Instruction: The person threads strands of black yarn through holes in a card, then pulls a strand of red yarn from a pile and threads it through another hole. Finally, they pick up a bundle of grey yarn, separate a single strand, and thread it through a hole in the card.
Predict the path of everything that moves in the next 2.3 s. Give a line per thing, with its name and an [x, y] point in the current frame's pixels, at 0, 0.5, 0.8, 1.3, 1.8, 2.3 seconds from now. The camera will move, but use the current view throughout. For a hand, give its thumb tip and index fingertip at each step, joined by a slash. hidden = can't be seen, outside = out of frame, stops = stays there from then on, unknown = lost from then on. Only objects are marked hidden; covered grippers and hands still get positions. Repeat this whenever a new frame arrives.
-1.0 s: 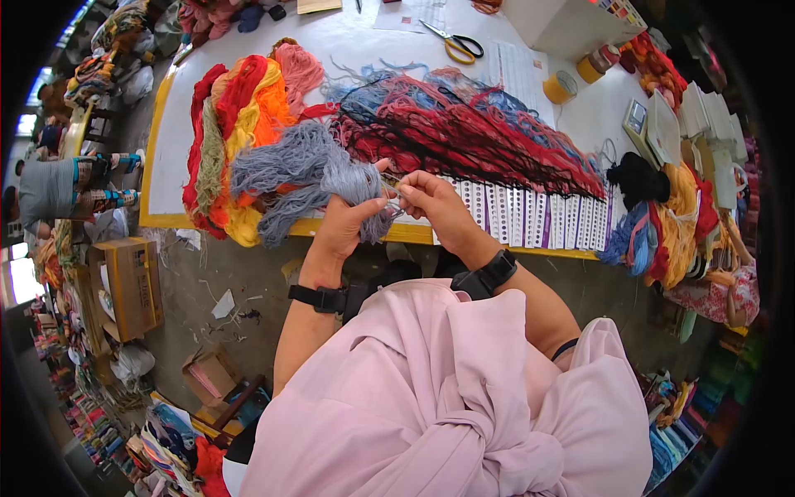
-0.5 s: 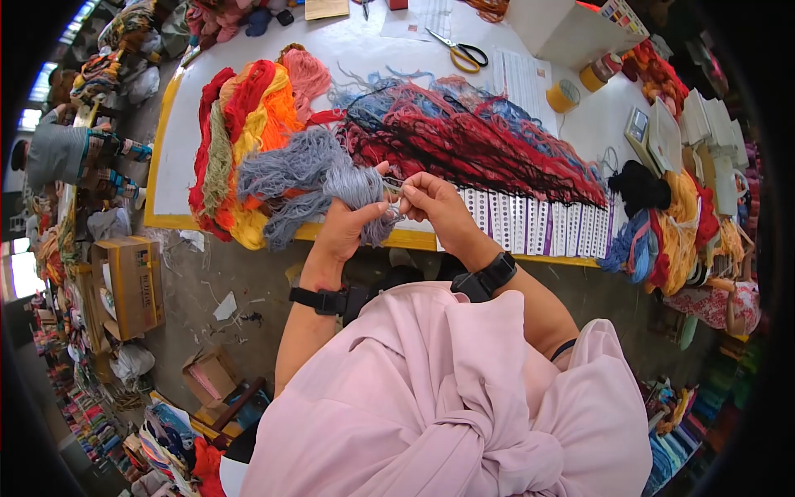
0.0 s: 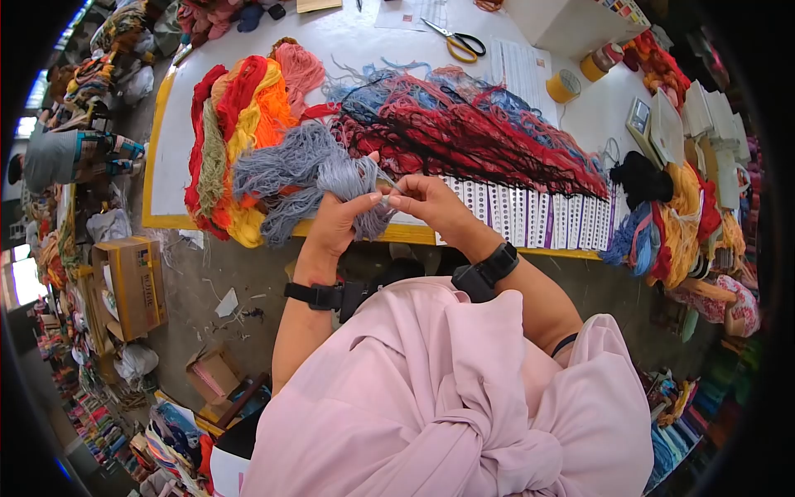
grey yarn bundle: [311, 176] [311, 174] [315, 176] [265, 192] [349, 176] [355, 179]
grey yarn strand: hidden hidden [411, 197] [498, 175] [527, 167] [524, 163]
left hand: [378, 196]/[374, 158] [377, 192]/[375, 163] [289, 175]/[301, 160] [168, 187]/[166, 180] [423, 184]/[419, 191] [432, 188]/[431, 192]
right hand: [393, 196]/[396, 199] [404, 180]/[402, 187] [446, 191]/[446, 196] [624, 173]/[623, 176] [450, 185]/[450, 185] [445, 186]/[444, 183]

